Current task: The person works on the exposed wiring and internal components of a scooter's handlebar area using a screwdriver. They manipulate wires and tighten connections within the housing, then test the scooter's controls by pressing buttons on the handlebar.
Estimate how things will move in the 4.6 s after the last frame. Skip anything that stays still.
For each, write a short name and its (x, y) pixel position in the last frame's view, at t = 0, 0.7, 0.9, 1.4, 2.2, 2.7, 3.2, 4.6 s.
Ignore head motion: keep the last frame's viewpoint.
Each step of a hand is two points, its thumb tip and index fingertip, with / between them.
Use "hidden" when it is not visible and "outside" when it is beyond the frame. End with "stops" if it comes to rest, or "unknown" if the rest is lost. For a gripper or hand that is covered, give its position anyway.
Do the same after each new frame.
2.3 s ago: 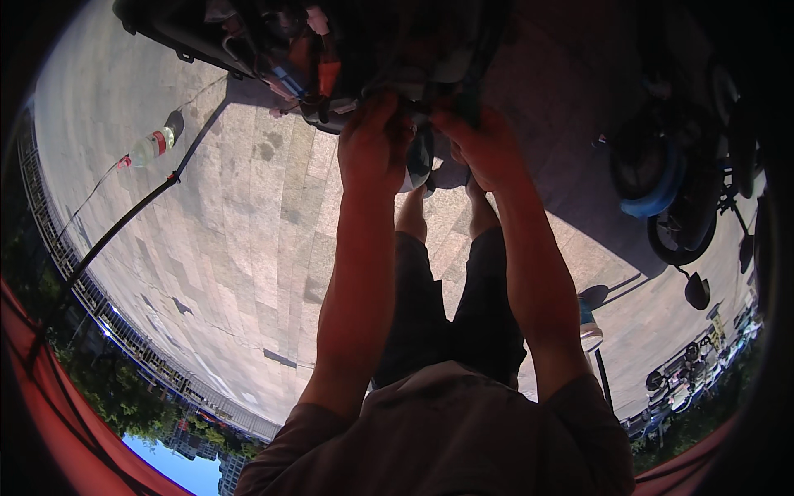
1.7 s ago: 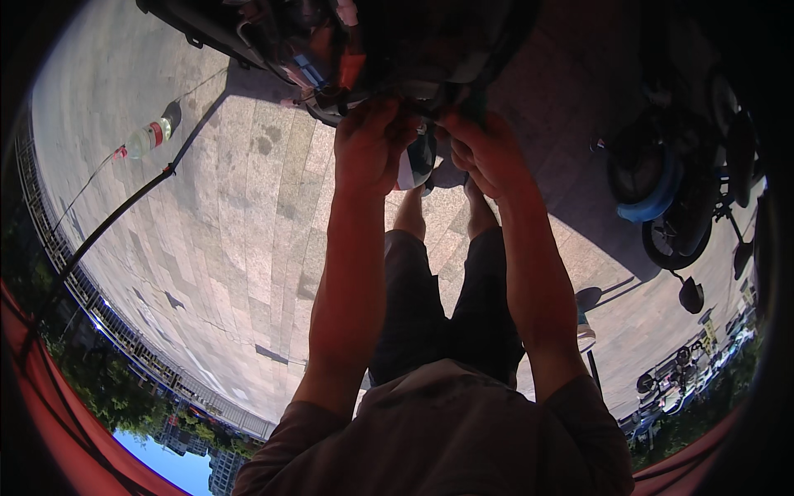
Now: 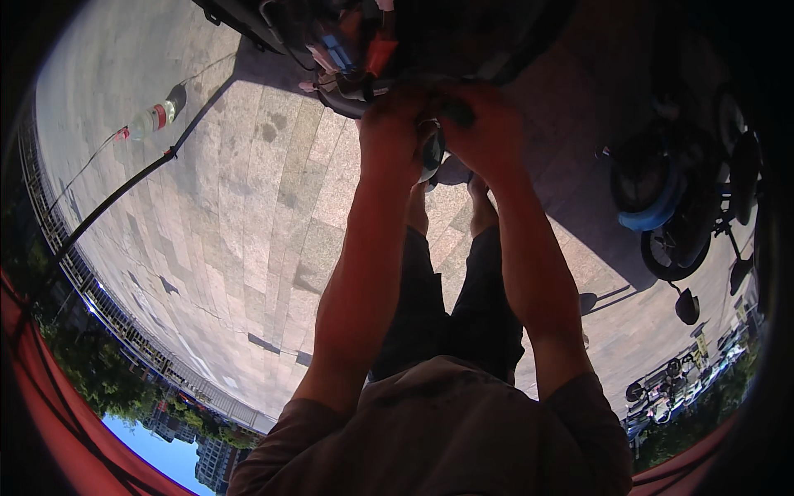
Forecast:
green-handled screwdriver: (457, 112) (466, 98) (466, 99) (464, 101) (483, 118) (496, 121) (472, 146) (463, 145)
wire bundle with white connectors: (424, 105) (427, 101) (428, 99) (428, 102) (424, 107) (441, 106) (430, 110) (421, 109)
left hand: (416, 95)/(421, 84) (418, 95)/(418, 90) (417, 93)/(416, 90) (419, 91)/(423, 94) (379, 115)/(392, 111) outside outside (236, 92)/(242, 94)
right hand: (440, 109)/(439, 87) (436, 94)/(435, 87) (436, 95)/(435, 89) (436, 94)/(437, 83) (459, 122)/(461, 115) (470, 116)/(475, 107) (449, 132)/(452, 127) (443, 133)/(444, 120)

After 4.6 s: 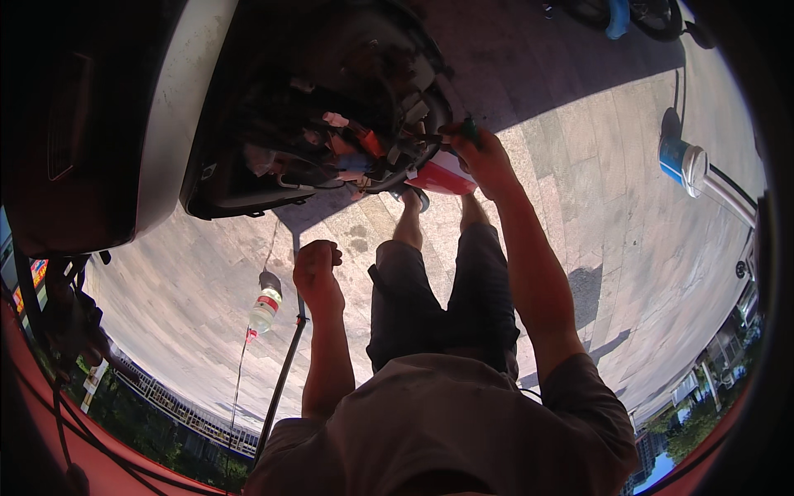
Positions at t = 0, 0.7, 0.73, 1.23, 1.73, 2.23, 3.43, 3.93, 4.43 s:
green-handled screwdriver: (470, 131) (467, 116) (468, 115) (468, 124) (471, 155) (524, 140) (501, 156) (490, 157) (487, 151)
left hand: (317, 241)/(321, 239) (403, 138)/(401, 134) (402, 137)/(401, 133) (407, 136)/(401, 136) (403, 133)/(412, 128) (406, 134)/(409, 125) (403, 138)/(410, 124) (412, 138)/(416, 135) (418, 138)/(428, 131)
right hand: (452, 138)/(444, 130) (454, 129)/(442, 122) (455, 128)/(443, 121) (452, 134)/(444, 122) (465, 153)/(456, 135) (501, 146)/(497, 123) (474, 165)/(479, 140) (467, 162)/(469, 135) (469, 160)/(467, 136)

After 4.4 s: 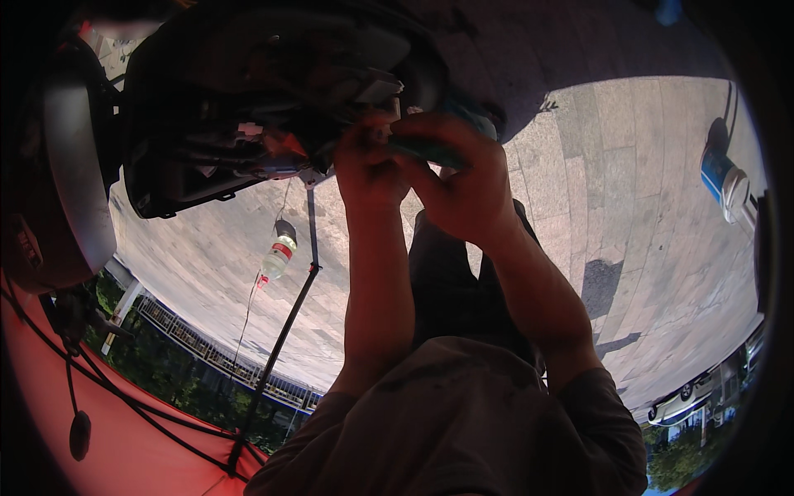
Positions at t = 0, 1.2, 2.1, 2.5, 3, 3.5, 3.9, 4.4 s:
green-handled screwdriver: (429, 151) (439, 161) (467, 145) (476, 118) (480, 104) (467, 117) (478, 149) (499, 127)
wire bundle with white connectors: (381, 133) (389, 124) (379, 124) (382, 121) (388, 117) (387, 122) (404, 130) (377, 132)
left hand: (374, 123)/(383, 115) (363, 115)/(379, 116) (362, 120)/(363, 111) (364, 129)/(360, 118) (371, 126)/(357, 114) (372, 129)/(359, 118) (372, 126)/(381, 119) (361, 124)/(362, 113)
right hand: (407, 162)/(400, 134) (411, 165)/(417, 139) (419, 142)/(414, 126) (423, 126)/(420, 108) (430, 115)/(425, 97) (418, 124)/(413, 109) (428, 146)/(426, 129) (470, 129)/(465, 108)

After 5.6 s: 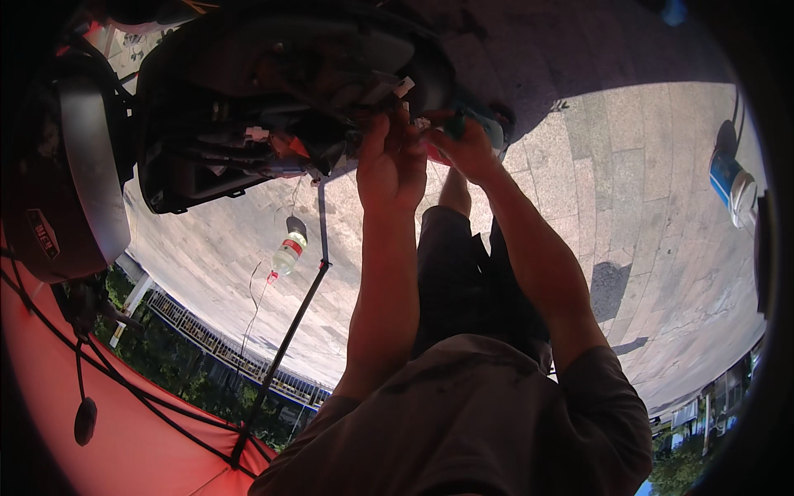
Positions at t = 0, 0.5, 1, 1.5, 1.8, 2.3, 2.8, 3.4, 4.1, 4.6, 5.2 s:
green-handled screwdriver: (454, 125) (455, 121) (456, 120) (440, 119) (442, 118) (436, 120) (435, 121) (490, 122) (478, 117) (454, 106) (450, 123)
left hand: (371, 120)/(382, 109) (393, 98)/(402, 92) (394, 123)/(396, 120) (388, 120)/(391, 119) (383, 122)/(386, 120) (386, 125)/(390, 122) (396, 123)/(398, 120) (393, 173)/(390, 165) (407, 154)/(390, 144) (409, 150)/(391, 141) (398, 144)/(404, 135)
right hand: (426, 134)/(424, 122) (428, 131)/(422, 118) (426, 132)/(424, 120) (417, 133)/(419, 119) (418, 133)/(420, 119) (418, 133)/(419, 118) (414, 133)/(415, 120) (470, 122)/(467, 122) (459, 120)/(458, 121) (434, 119)/(435, 101) (428, 135)/(432, 116)

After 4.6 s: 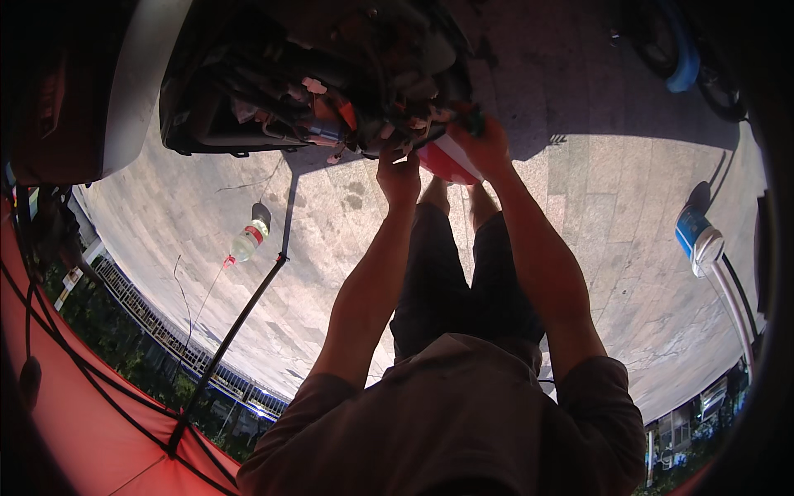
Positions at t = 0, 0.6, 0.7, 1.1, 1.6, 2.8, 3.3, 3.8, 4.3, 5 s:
green-handled screwdriver: (471, 120) (466, 134) (465, 137) (464, 137) (461, 133) (463, 123) (474, 137) (453, 142) (464, 128) (466, 123)
wire bundle with white connectors: (422, 123) (432, 127) (433, 127) (436, 126) (433, 125) (441, 124) (443, 123) (437, 120) (436, 119) (447, 118)
left hand: (414, 152)/(399, 140) (418, 142)/(423, 135) (421, 138)/(426, 134) (421, 133)/(424, 129) (417, 129)/(421, 129) (420, 126)/(425, 127) (412, 124)/(417, 123) (412, 131)/(421, 129) (385, 125)/(390, 116) (382, 121)/(390, 108)
right hand: (451, 128)/(455, 112) (443, 140)/(449, 125) (442, 141)/(448, 126) (441, 142)/(447, 128) (438, 142)/(441, 132) (443, 137)/(439, 135) (457, 144)/(449, 144) (431, 145)/(438, 124) (438, 133)/(438, 119) (444, 128)/(439, 113)

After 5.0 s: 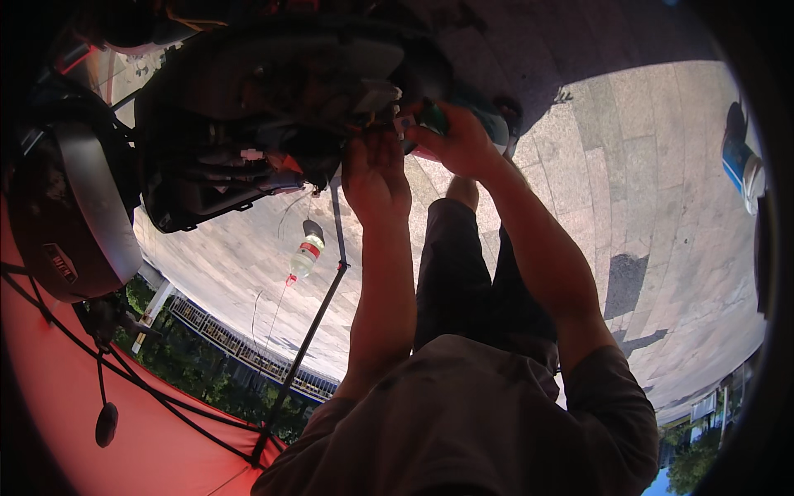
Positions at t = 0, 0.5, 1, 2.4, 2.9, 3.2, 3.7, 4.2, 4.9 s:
green-handled screwdriver: (433, 118) (430, 113) (435, 113) (437, 109) (438, 108) (438, 107) (432, 98) (422, 119) (415, 113)
left hand: (351, 143)/(358, 126) (353, 143)/(357, 129) (381, 134)/(378, 122) (364, 131)/(364, 119) (385, 130)/(382, 116) (382, 132)/(378, 120) (375, 133)/(371, 121) (381, 132)/(375, 119) (384, 129)/(376, 119)

